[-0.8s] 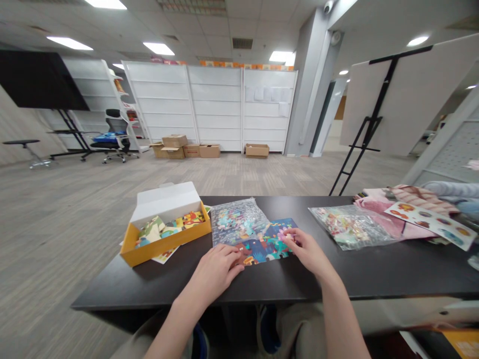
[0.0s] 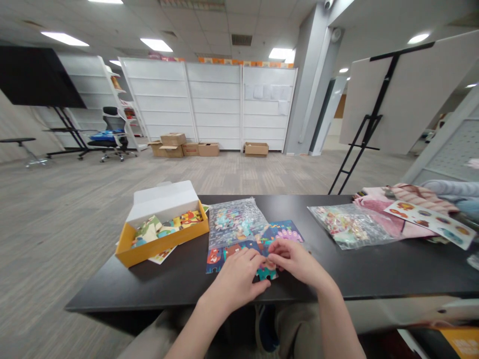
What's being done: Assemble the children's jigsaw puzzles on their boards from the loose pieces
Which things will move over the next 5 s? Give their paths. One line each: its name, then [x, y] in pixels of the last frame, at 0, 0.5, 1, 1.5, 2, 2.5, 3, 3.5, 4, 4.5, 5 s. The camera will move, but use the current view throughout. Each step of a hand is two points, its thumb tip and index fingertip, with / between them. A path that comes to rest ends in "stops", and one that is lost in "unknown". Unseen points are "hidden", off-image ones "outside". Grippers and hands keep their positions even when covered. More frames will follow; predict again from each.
stack of teal and pink puzzle pieces: [266, 270] [269, 274] [272, 271] [272, 271] [272, 271] [270, 270] [271, 269] [278, 275] [278, 269] [276, 272] [281, 274]
left hand: [267, 283]/[267, 268] [271, 287]/[272, 275] [275, 280]/[273, 269] [275, 282]/[271, 270] [274, 283]/[273, 267] [276, 285]/[272, 262] [269, 284]/[269, 274] [277, 289]/[276, 275] [281, 286]/[274, 249] [283, 289]/[274, 265] [290, 290]/[279, 269]
right hand: [268, 256]/[271, 256] [280, 253]/[283, 250] [280, 254]/[283, 251] [279, 241]/[277, 245] [282, 243]/[280, 236] [270, 262]/[277, 264] [295, 234]/[299, 232] [296, 232]/[295, 228] [283, 254]/[287, 256] [278, 259]/[281, 265] [286, 240]/[288, 239]

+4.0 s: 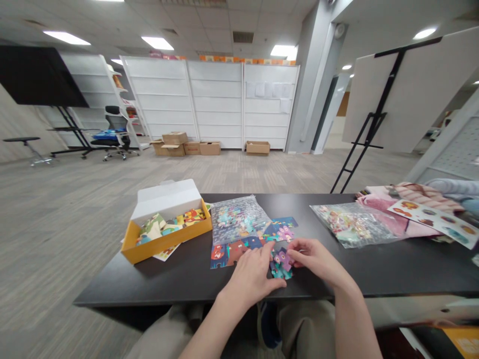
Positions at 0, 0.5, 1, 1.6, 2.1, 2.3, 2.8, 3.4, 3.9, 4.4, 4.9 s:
left hand: [284, 284]/[277, 247] [286, 286]/[277, 263] [292, 287]/[282, 267] [289, 287]/[290, 269] [287, 283]/[285, 271] [286, 283]/[284, 271] [288, 286]/[285, 265] [291, 285]/[281, 249] [287, 281]/[284, 262] stops
right hand: [286, 252]/[290, 254] [281, 257]/[283, 263] [288, 238]/[291, 238] [284, 236]/[292, 234] [291, 229]/[290, 228] [290, 231]/[290, 229] [292, 230]/[293, 231] [287, 263]/[293, 266] [288, 272]/[287, 263] stops

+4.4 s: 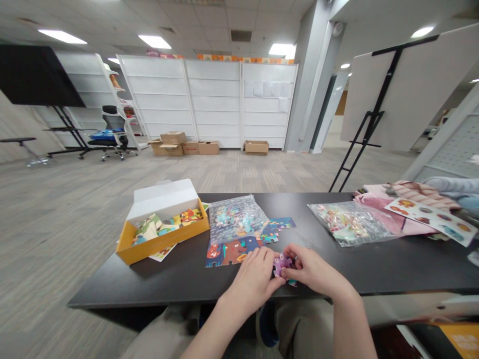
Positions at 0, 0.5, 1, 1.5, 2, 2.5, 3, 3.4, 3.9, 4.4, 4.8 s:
stack of teal and pink puzzle pieces: [282, 265] [282, 265] [282, 263] [281, 265] [283, 265] [284, 264] [284, 268] [281, 269] [269, 249] [261, 244] [272, 234]
left hand: [283, 280]/[280, 261] [282, 279]/[278, 265] [279, 274]/[278, 264] [280, 277]/[279, 266] [280, 275]/[279, 267] [282, 276]/[283, 263] [282, 281]/[280, 266] [278, 277]/[281, 267] [270, 252]/[263, 239] [258, 247]/[260, 245] [242, 243]/[240, 240]
right hand: [286, 273]/[284, 264] [287, 269]/[284, 264] [280, 261]/[283, 260] [282, 260]/[283, 261] [281, 256]/[282, 259] [292, 256]/[281, 250] [289, 252]/[282, 253] [282, 260]/[276, 257] [275, 243]/[280, 242] [267, 241]/[272, 241] [275, 236]/[272, 236]

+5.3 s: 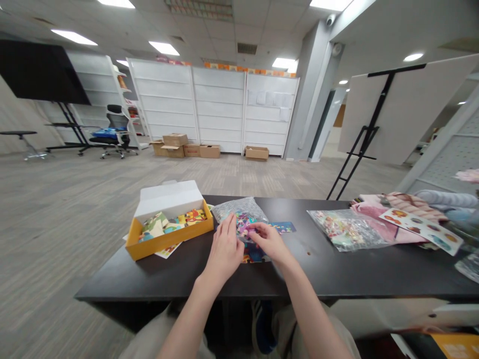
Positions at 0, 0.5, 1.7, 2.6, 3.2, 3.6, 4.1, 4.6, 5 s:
assembled animal jigsaw section: [252, 253] [252, 253] [239, 249] [230, 250] [230, 250] [230, 250] [252, 251] stops
stack of teal and pink puzzle pieces: [248, 229] [238, 218] stops
stack of blue puzzle pieces: hidden hidden [283, 237] [262, 244] [262, 247] [256, 251] [255, 248] [253, 240] [251, 237]
left hand: [235, 239]/[237, 215] [244, 245]/[250, 227] [269, 257]/[268, 242] [260, 252]/[260, 238] [263, 253]/[262, 239] [252, 255]/[258, 243] [252, 255]/[256, 243] [247, 251]/[251, 238] [245, 245]/[250, 239]
right hand: [247, 233]/[246, 229] [286, 219]/[281, 217] [289, 238]/[289, 236] [300, 259]/[300, 252] [267, 245]/[267, 243] [272, 244]/[271, 233] [272, 248]/[274, 240] [277, 242]/[276, 235] [283, 232]/[284, 233]

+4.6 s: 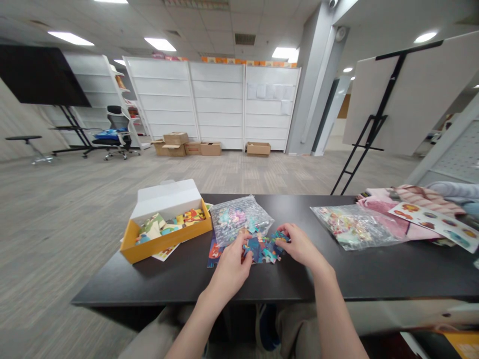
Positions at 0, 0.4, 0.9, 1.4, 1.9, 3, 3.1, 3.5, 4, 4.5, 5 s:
stack of blue puzzle pieces: [253, 240] [250, 237] [252, 239] [256, 239] [252, 240] [252, 240] [253, 243] [252, 238] [258, 219] [250, 226] hidden
left hand: [247, 252]/[252, 238] [244, 246]/[250, 239] [249, 247]/[251, 235] [254, 246]/[255, 236] [248, 247]/[252, 240] [252, 246]/[252, 240] [255, 246]/[253, 240] [254, 242]/[253, 229] [251, 223]/[249, 223] [228, 230]/[239, 212] [238, 238]/[245, 219]
right hand: [279, 241]/[277, 233] [284, 231]/[286, 232] [283, 226]/[285, 227] [267, 242]/[265, 235] [279, 254]/[279, 243] [280, 251]/[281, 245] [276, 245]/[279, 243] [255, 236]/[260, 233] [262, 221]/[262, 221] [248, 230]/[249, 229] [258, 239]/[255, 238]

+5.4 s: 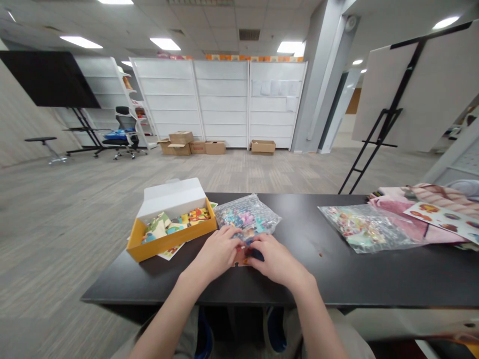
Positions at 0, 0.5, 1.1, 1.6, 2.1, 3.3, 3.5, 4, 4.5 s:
assembled animal jigsaw section: [243, 256] [254, 252] [274, 257] [274, 267] [273, 270] [271, 269] [269, 266] stops
dark blue puzzle pieces: hidden hidden [259, 239] [256, 247] [254, 246] [255, 240] [255, 236] [256, 236] [250, 231]
left hand: [233, 247]/[242, 249] [238, 237]/[241, 223] [256, 249]/[255, 242] [257, 263]/[252, 249] [256, 262]/[256, 236] [251, 249]/[253, 233] [251, 243]/[253, 233] [252, 241]/[252, 236] [251, 233]/[250, 228]
right hand: [249, 261]/[246, 255] [261, 268]/[258, 260] [288, 249]/[289, 252] [277, 245]/[278, 251] [268, 251]/[267, 245] [270, 240]/[271, 240] [271, 236]/[270, 238] [269, 234]/[268, 234] [258, 234]/[258, 236]

